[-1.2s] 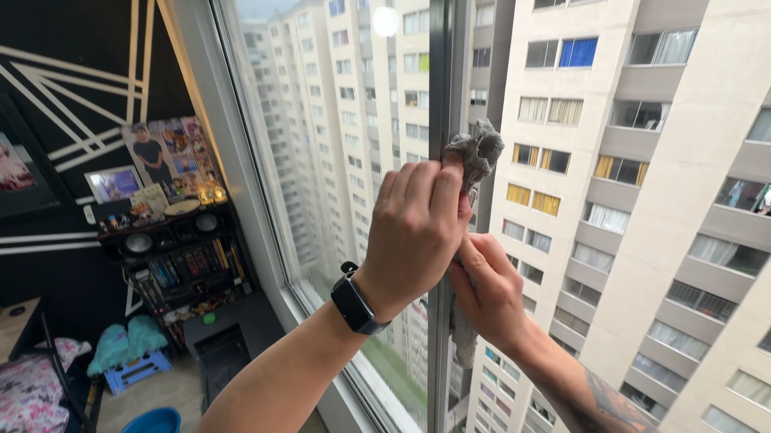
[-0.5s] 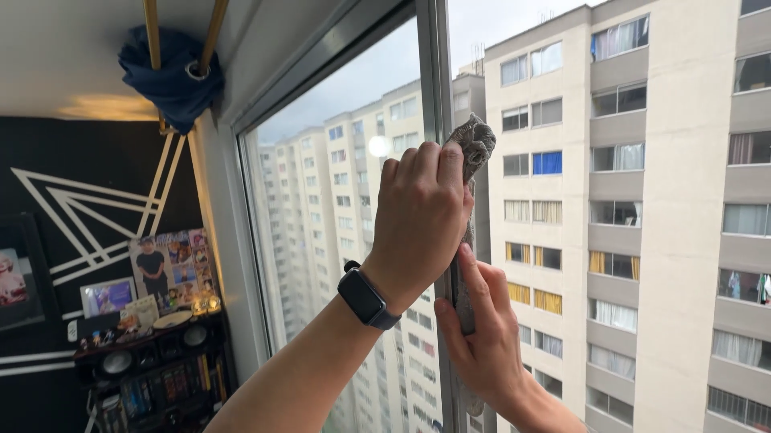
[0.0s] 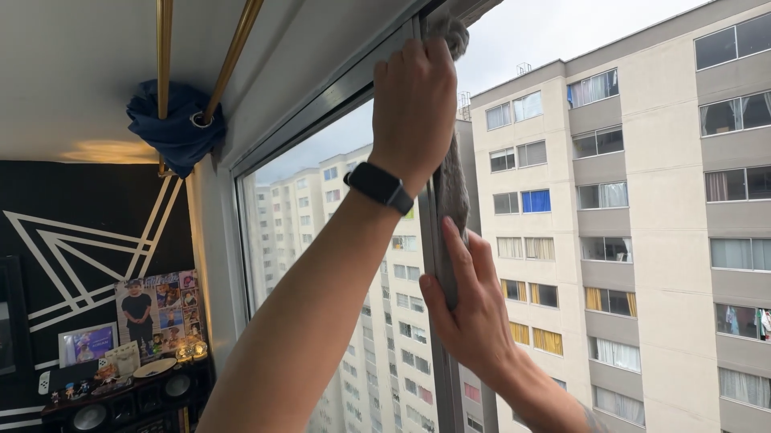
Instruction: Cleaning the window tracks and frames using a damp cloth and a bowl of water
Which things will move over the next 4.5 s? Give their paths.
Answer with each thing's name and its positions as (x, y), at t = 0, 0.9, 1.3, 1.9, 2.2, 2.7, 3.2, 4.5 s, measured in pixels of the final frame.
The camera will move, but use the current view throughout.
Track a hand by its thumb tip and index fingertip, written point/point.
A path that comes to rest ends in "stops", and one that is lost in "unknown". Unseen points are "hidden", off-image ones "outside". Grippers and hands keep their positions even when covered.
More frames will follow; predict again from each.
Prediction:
grey cleaning cloth: (452, 168) (467, 360) outside outside outside outside outside outside
sliding glass window pane with metal frame: (355, 283) (355, 283) (355, 283) (355, 283) (355, 283) outside outside outside
left hand: (432, 73)/(436, 67) (469, 220)/(456, 240) outside outside outside outside outside outside
right hand: (427, 276)/(448, 220) (463, 427)/(451, 379) outside outside outside outside outside outside

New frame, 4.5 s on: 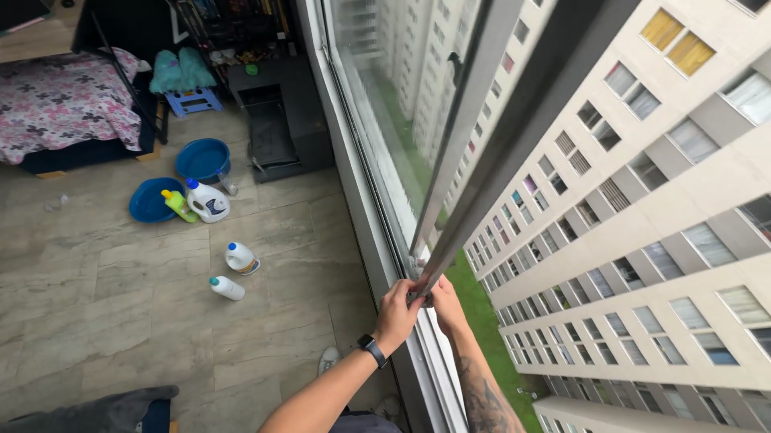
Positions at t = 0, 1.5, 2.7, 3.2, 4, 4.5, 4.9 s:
grey cleaning cloth: (425, 297) (443, 361) (468, 298) (441, 358) outside outside outside
sliding glass window pane with metal frame: (452, 132) (518, 247) (588, 233) (550, 234) (512, 246) (538, 307) (583, 377)
left hand: (422, 296)/(416, 289) (426, 402)/(442, 394) outside/(494, 425) (463, 412)/(463, 406) (439, 412)/(448, 407) outside outside
right hand: (427, 273)/(419, 272) (494, 373)/(441, 345) (543, 309)/(464, 266) (447, 376)/(436, 353) outside outside outside

